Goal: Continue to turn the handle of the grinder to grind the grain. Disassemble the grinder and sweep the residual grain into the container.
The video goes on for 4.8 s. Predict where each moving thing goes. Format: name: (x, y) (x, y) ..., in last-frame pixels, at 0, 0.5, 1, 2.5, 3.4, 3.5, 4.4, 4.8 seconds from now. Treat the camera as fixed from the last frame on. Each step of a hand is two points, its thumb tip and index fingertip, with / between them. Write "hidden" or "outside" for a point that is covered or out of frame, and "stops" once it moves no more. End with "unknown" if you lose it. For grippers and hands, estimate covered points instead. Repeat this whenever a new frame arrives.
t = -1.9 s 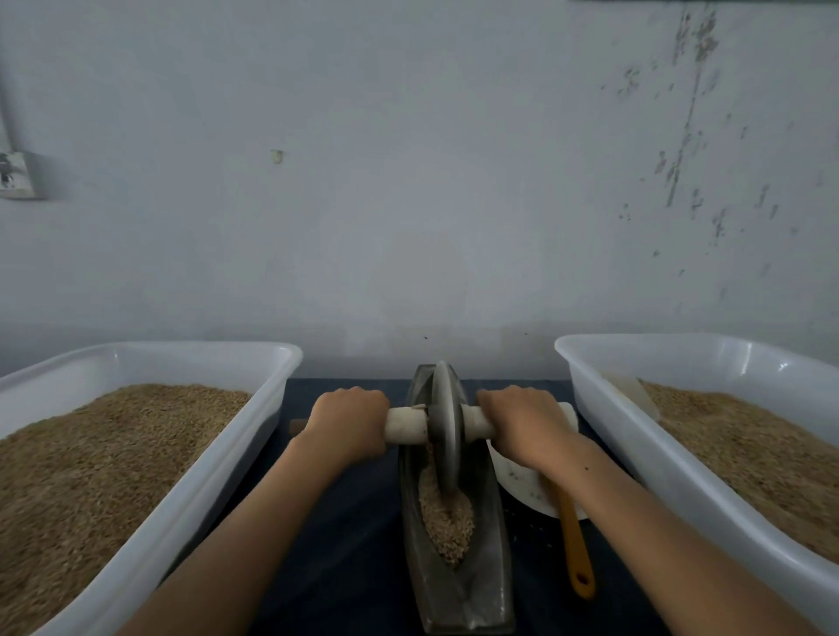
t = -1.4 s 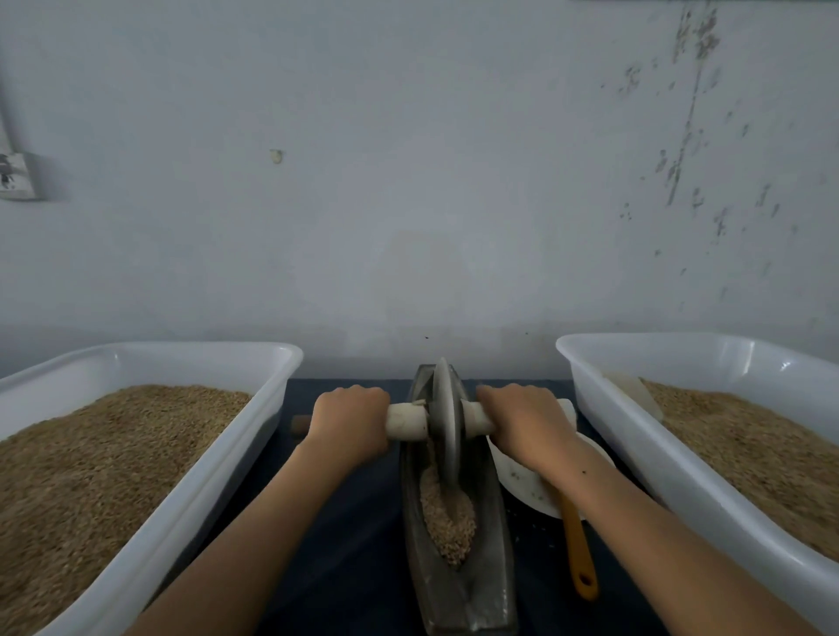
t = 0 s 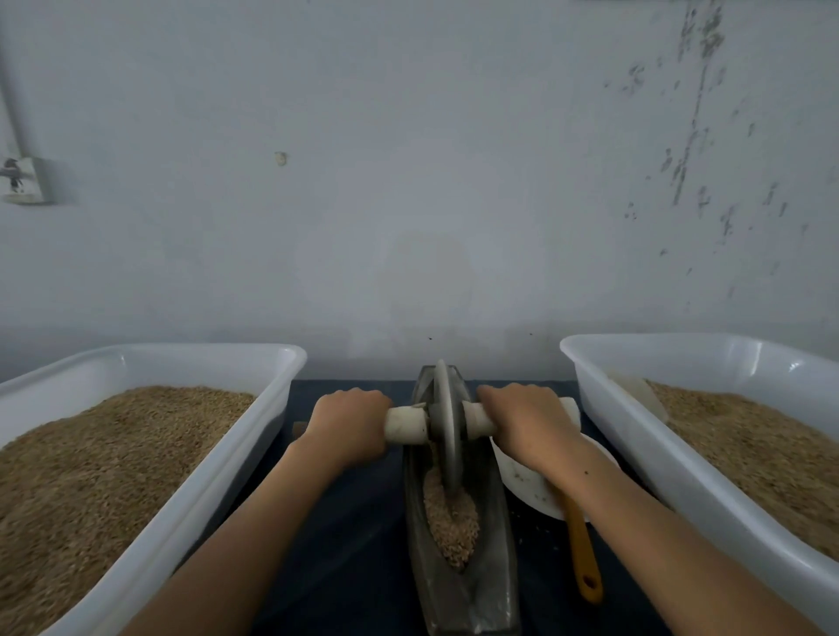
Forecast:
metal grinding wheel with white handles: (446, 422) (454, 443) (452, 434) (447, 428) (391, 383) (378, 380) (324, 396) (328, 401)
left hand: (382, 433)/(384, 413) (376, 475)/(372, 451) (379, 464)/(376, 431) (386, 428)/(386, 411) (350, 436)/(347, 417) (349, 443)/(342, 425) (351, 482)/(337, 470) (353, 474)/(330, 465)
right hand: (495, 416)/(482, 402) (511, 465)/(505, 448) (507, 446)/(493, 430) (495, 423)/(484, 413) (452, 351)/(432, 345) (438, 337)/(415, 333) (364, 386)/(367, 378) (349, 373)/(350, 360)

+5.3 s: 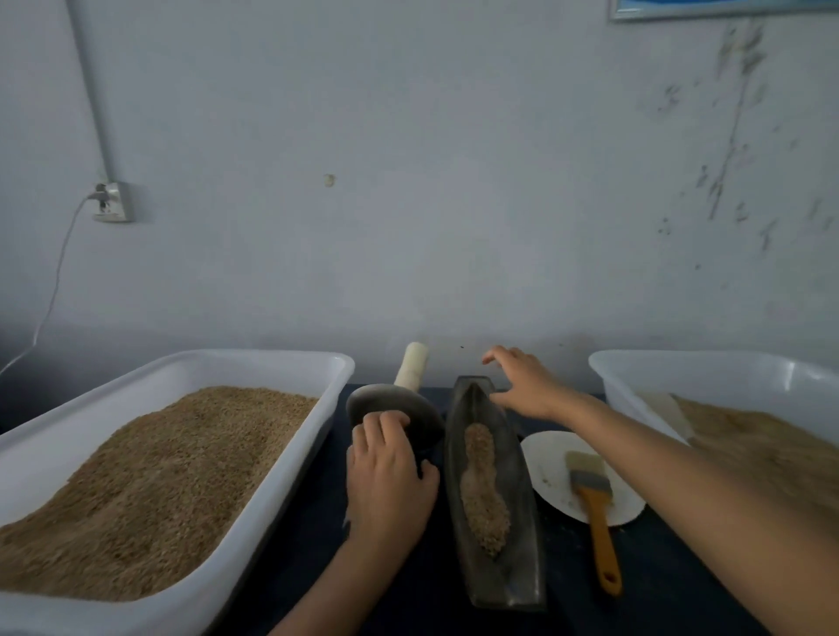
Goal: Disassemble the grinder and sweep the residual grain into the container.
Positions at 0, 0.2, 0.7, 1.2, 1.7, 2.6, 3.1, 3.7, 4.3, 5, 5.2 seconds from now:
boat-shaped metal grinder trough: (488, 489) (488, 489) (489, 488) (502, 469) (505, 462) (505, 449) (444, 352) (209, 360) (212, 370) (207, 376) (208, 376)
orange-handled brush: (596, 514) (596, 514) (596, 514) (596, 514) (596, 514) (643, 451) (533, 337) (233, 326) (215, 323) (165, 377) (173, 347)
left hand: (430, 451)/(411, 414) (460, 455)/(430, 440) (470, 474)/(472, 481) (492, 437)/(504, 458) (490, 435)/(513, 453) (483, 418)/(508, 437) (424, 323)/(453, 342) (208, 332)/(237, 347) (194, 332)/(236, 353) (185, 336)/(223, 360) (188, 335)/(228, 363)
right hand: (488, 392)/(483, 360) (523, 412)/(529, 406) (510, 443)/(523, 454) (521, 427)/(533, 437) (528, 420)/(540, 434) (579, 460)/(592, 418) (495, 340)/(489, 345) (243, 356)/(270, 331) (259, 341)/(256, 331) (257, 371)/(243, 372) (245, 346)/(236, 348)

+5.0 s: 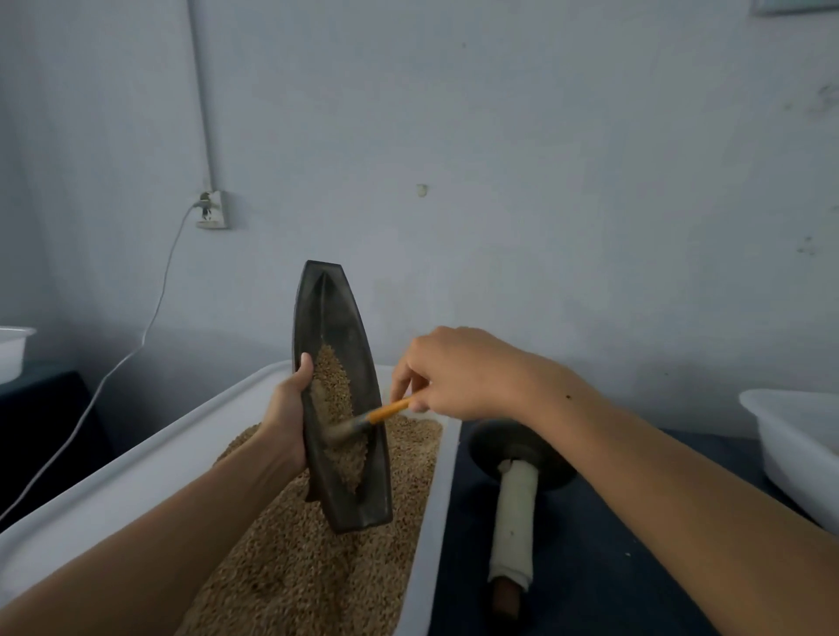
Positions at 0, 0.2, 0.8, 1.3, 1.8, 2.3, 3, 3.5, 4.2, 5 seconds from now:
boat-shaped metal grinder trough: (341, 396) (342, 396) (344, 399) (343, 402) (343, 402) (340, 397) (342, 395) (340, 389) (332, 377) (336, 368)
orange-handled brush: (375, 416) (366, 377) (363, 377) (353, 356) (353, 331) (371, 370) (366, 379) (370, 396) (367, 414) (400, 417)
left hand: (313, 351)/(345, 377) (316, 349)/(351, 381) (315, 352)/(344, 384) (316, 357)/(351, 378) (319, 355)/(353, 380) (317, 352)/(344, 376) (317, 351)/(324, 359) (315, 348)/(312, 343) (307, 342)/(300, 326) (314, 336)/(300, 309)
right hand: (403, 396)/(384, 396) (386, 367)/(373, 369) (385, 373)/(378, 363) (351, 359)/(349, 359) (360, 329)/(349, 331) (380, 358)/(367, 365) (367, 362)/(364, 378) (383, 376)/(377, 392) (380, 395)/(376, 417) (410, 387)/(411, 417)

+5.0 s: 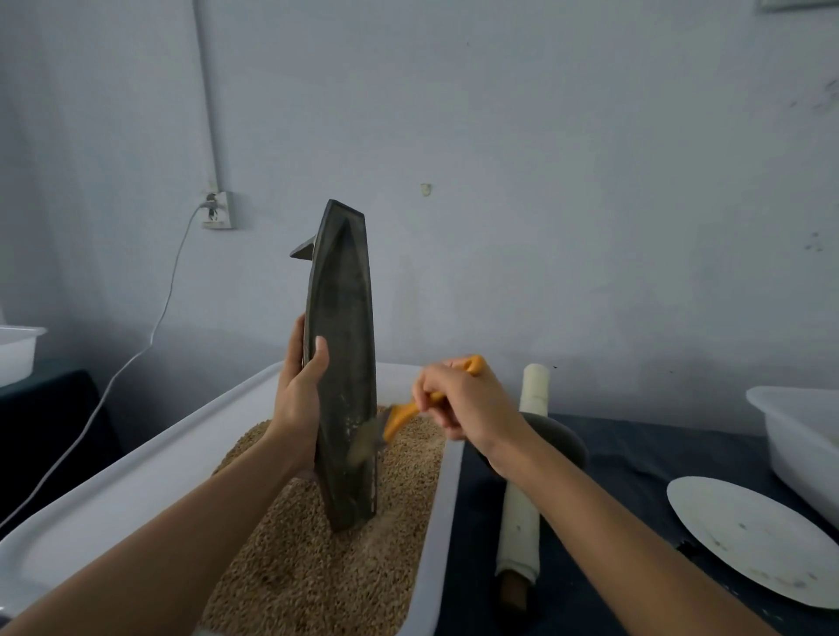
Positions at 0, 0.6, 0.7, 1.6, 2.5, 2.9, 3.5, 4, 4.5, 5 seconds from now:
boat-shaped metal grinder trough: (343, 365) (342, 366) (342, 365) (319, 357) (323, 358) (330, 356) (325, 354) (296, 356) (311, 358) (347, 374)
orange-handled brush: (408, 412) (402, 389) (388, 374) (423, 432) (353, 404) (367, 391) (405, 443) (433, 438) (435, 447) (397, 387)
left hand: (322, 333)/(308, 307) (322, 337)/(307, 308) (323, 335)/(307, 308) (297, 330)/(280, 307) (296, 333)/(280, 313) (309, 333)/(290, 305) (301, 328)/(288, 303) (270, 332)/(250, 316) (288, 331)/(268, 314) (316, 332)/(336, 347)
right hand: (417, 383)/(419, 412) (419, 363)/(409, 396) (409, 352)/(393, 383) (450, 408)/(441, 441) (368, 379)/(358, 413) (384, 366)/(377, 401) (429, 402)/(420, 433) (458, 400)/(458, 439) (448, 407)/(448, 442) (412, 365)/(399, 382)

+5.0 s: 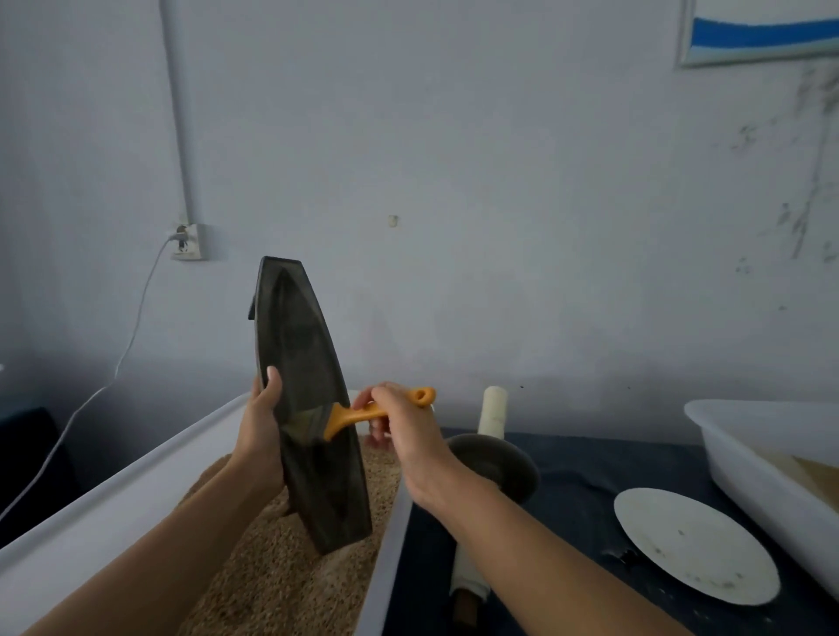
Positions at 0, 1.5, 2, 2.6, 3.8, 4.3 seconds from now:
boat-shaped metal grinder trough: (309, 404) (628, 549) (616, 566) (617, 561) (647, 577) (647, 577)
orange-handled brush: (353, 416) (671, 521) (663, 534) (680, 539) (758, 618) (726, 573)
left hand: (278, 365)/(300, 377) (562, 470)/(614, 511) (557, 503)/(590, 532) (578, 518)/(553, 508) (738, 595)/(767, 601) (634, 494)/(630, 517)
right hand: (368, 394)/(353, 411) (639, 506)/(616, 474) (630, 517)/(612, 494) (675, 485)/(657, 514) outside/(768, 615) (698, 562)/(724, 595)

